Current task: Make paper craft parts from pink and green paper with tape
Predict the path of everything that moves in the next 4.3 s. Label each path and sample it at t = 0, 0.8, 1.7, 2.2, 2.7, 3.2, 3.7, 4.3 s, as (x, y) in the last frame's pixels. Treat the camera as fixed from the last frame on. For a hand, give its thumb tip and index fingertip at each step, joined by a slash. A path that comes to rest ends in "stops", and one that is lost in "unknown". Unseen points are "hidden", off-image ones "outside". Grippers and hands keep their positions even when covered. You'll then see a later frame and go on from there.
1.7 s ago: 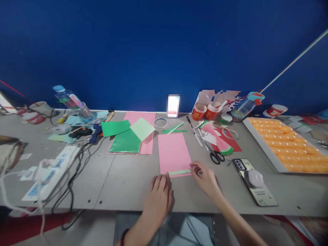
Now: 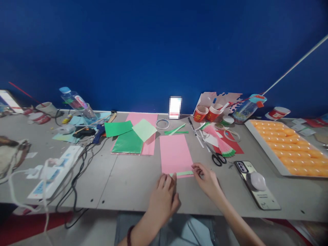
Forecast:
left hand: (173, 194)/(177, 175) (176, 193)/(177, 174) (176, 192)/(179, 177) (177, 191)/(178, 176) (179, 192)/(180, 174) (176, 191)/(181, 173) (180, 192)/(181, 174) (182, 194)/(182, 174)

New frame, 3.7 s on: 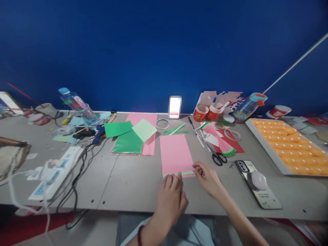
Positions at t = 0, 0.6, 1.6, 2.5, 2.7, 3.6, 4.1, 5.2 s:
left hand: (180, 192)/(182, 174) (182, 194)/(183, 174) (186, 194)/(186, 174) (190, 195)/(190, 175) (192, 194)/(191, 175) (202, 195)/(197, 172) (182, 200)/(180, 178) (170, 197)/(170, 178)
right hand: (196, 170)/(193, 168) (196, 170)/(192, 167) (196, 170)/(192, 167) (196, 170)/(192, 167) (196, 170)/(193, 167) (205, 173)/(199, 171) (193, 188)/(183, 175) (195, 188)/(190, 174)

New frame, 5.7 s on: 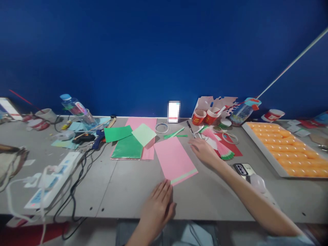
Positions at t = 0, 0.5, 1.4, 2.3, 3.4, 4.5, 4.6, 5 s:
dark green paper strip: (176, 136) (176, 135) (179, 149) (172, 149) (171, 163) (174, 163) (174, 163) (177, 167)
white double-sided tape roll: (162, 128) (162, 128) (162, 128) (162, 128) (162, 128) (179, 142) (179, 141) (183, 146)
left hand: (171, 202)/(174, 186) (169, 201)/(174, 187) (162, 162)/(166, 157) (175, 154)/(172, 156) (172, 152)/(171, 156) (173, 163)/(176, 163) (173, 164)/(177, 164) (175, 168)/(179, 167)
right hand: (192, 146)/(187, 144) (186, 135)/(185, 137) (186, 139)/(182, 141) (172, 144)/(169, 142) (164, 132)/(162, 133) (180, 153)/(178, 151) (180, 153)/(179, 151) (182, 152)/(180, 147)

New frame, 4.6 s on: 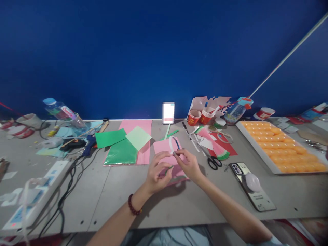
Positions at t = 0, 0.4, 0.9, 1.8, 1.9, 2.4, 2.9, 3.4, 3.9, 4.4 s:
dark green paper strip: (170, 168) (172, 172) (163, 156) (158, 149) (157, 150) (158, 151) (156, 150) (151, 148) (158, 151) (157, 150)
white double-sided tape roll: (175, 145) (179, 150) (179, 148) (173, 153) (172, 153) (171, 154) (163, 159) (161, 167) (166, 172) (166, 169)
left hand: (169, 169)/(173, 169) (171, 173)/(175, 173) (163, 153)/(162, 156) (156, 151)/(159, 151) (156, 151)/(159, 151) (158, 153)/(161, 152) (152, 149)/(155, 150) (150, 148)/(151, 150) (157, 152)/(160, 153) (155, 151)/(159, 151)
right hand: (176, 156)/(175, 155) (178, 155)/(176, 150) (183, 149)/(182, 150) (166, 151)/(164, 155) (165, 151)/(164, 155) (164, 151)/(164, 155) (165, 150)/(160, 154) (160, 156)/(158, 160) (170, 143)/(167, 146) (187, 132)/(190, 137)

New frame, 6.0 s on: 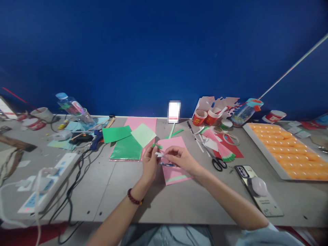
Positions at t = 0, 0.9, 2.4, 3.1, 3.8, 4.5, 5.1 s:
dark green paper strip: (158, 146) (165, 149) stops
white double-sided tape roll: (167, 161) (177, 154) stops
left hand: (158, 147)/(160, 147) (162, 149)/(162, 148) (165, 151)/(165, 149) stops
right hand: (165, 155)/(165, 156) (174, 152)/(172, 153) (172, 149)/(172, 151) stops

